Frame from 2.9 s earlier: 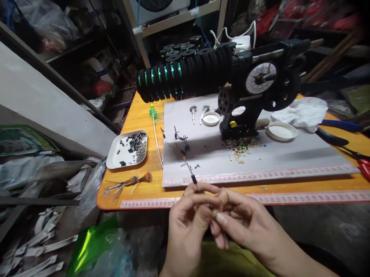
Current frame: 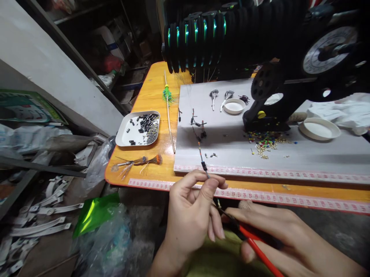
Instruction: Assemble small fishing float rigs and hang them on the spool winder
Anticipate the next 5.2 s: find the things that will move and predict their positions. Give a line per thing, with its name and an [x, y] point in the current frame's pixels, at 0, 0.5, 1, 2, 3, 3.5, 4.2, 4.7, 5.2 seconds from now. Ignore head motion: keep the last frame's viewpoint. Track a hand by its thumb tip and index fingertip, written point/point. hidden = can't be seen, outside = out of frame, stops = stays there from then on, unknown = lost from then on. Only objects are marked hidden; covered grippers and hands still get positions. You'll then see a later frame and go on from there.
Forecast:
black float rig with orange beads on fishing line: [204, 165] [198, 170] [198, 170] hidden hidden hidden [192, 135] [184, 141] [185, 144]
left hand: [217, 177]/[219, 187] [197, 177]/[210, 181] [201, 201]/[212, 209] [187, 119]/[188, 127] [155, 227]/[169, 221] [130, 133]/[136, 135] [155, 158]/[157, 152] [182, 198]/[180, 198] [186, 204]/[183, 204]

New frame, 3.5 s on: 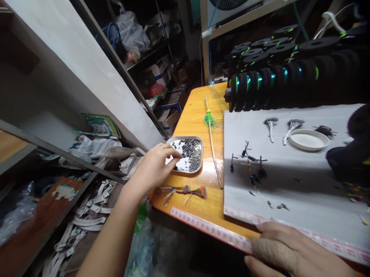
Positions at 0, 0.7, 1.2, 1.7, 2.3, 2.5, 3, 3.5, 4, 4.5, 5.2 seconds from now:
black float rig with orange beads on fishing line: hidden [258, 180] [250, 189] [252, 193] [251, 192] [250, 192] [248, 185] [250, 176] [247, 171] [242, 171] [254, 174]
small metal swivel: hidden hidden [256, 275] outside outside outside [265, 273] [266, 255] [264, 250] [262, 246] [262, 242]
left hand: [177, 161]/[183, 163] [211, 201]/[216, 198] outside/[253, 273] outside outside outside [260, 275]/outside [254, 255]/[265, 257] [246, 246]/[265, 247] [250, 249]/[261, 249] [284, 271]/[260, 221]

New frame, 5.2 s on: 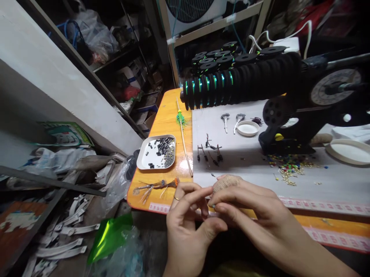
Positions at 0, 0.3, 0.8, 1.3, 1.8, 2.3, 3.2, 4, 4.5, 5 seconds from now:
black float rig with orange beads on fishing line: [206, 158] [206, 156] [208, 160] [205, 160] [205, 159] [202, 159] [202, 168] [201, 169] [200, 168] [201, 173]
left hand: [223, 221]/[210, 192] [214, 203]/[213, 196] [211, 211]/[217, 212] [205, 225]/[206, 224] [212, 218]/[212, 218] [213, 214]/[211, 214] [219, 232]/[209, 216] [218, 236]/[207, 221] [218, 247]/[209, 235] [221, 222]/[225, 219]
right hand: [220, 203]/[214, 210] [222, 199]/[213, 202] [224, 203]/[214, 205] [335, 190]/[321, 178] [290, 205]/[275, 200] [278, 218]/[263, 212] [230, 222]/[228, 227] [227, 228]/[227, 231] [231, 241]/[225, 238] [254, 246]/[255, 258]

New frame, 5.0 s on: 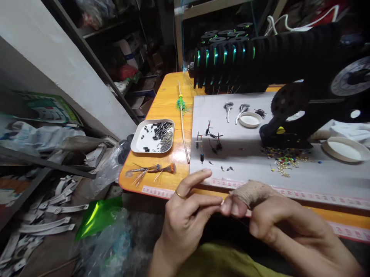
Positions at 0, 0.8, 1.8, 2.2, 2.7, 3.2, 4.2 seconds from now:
black float rig with orange beads on fishing line: [202, 157] [207, 157] [216, 160] [220, 161] [208, 159] [200, 154] [208, 147]
left hand: [216, 206]/[222, 203] [216, 203]/[211, 181] [207, 190]/[208, 179] [237, 190]/[265, 171] [221, 179]/[228, 183] [211, 172]/[217, 174] [216, 165]/[220, 170]
right hand: [253, 229]/[254, 239] [225, 189]/[234, 191] [249, 199]/[250, 198] [262, 197]/[269, 189] [254, 184]/[261, 182] [249, 178]/[256, 189] [232, 172]/[226, 165]

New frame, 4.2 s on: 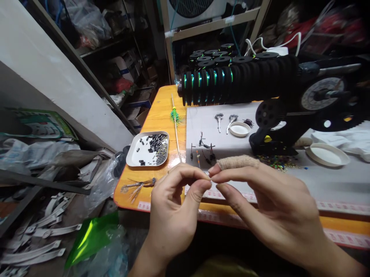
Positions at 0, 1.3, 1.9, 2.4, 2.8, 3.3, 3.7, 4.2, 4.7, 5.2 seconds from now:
black float rig with orange beads on fishing line: [199, 162] hidden hidden [191, 172] [196, 175] [197, 174] [201, 176] [203, 175] [192, 173] [202, 169]
left hand: [207, 180]/[210, 186] [200, 186]/[208, 188] [202, 185]/[204, 186] [199, 194]/[204, 189] [205, 197]/[210, 194] [212, 200]/[212, 201] [210, 201]/[212, 202] [211, 197]/[213, 196] [198, 196]/[203, 195] [189, 189]/[193, 190]
right hand: [222, 186]/[216, 181] [217, 187]/[214, 189] [216, 185]/[208, 179] [220, 190]/[218, 193] [221, 192]/[218, 198] [224, 197]/[218, 202] [216, 195]/[224, 209] [228, 192]/[216, 192] [217, 195]/[214, 198] [210, 191]/[206, 190]

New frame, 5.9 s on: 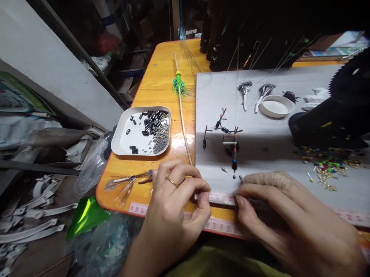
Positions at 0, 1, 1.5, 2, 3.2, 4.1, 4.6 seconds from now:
black float rig with orange beads on fishing line: [234, 163] [242, 163] [242, 164] [243, 164] [244, 170] [269, 188] [287, 188]
left hand: [196, 191]/[207, 193] [199, 187]/[206, 192] [199, 187]/[207, 191] [199, 186]/[206, 189] [213, 223]/[239, 237] unknown
right hand: [239, 202]/[240, 200] [251, 199]/[246, 197] [249, 199]/[244, 197] [248, 201]/[246, 198] [298, 237]/[304, 250] outside unknown

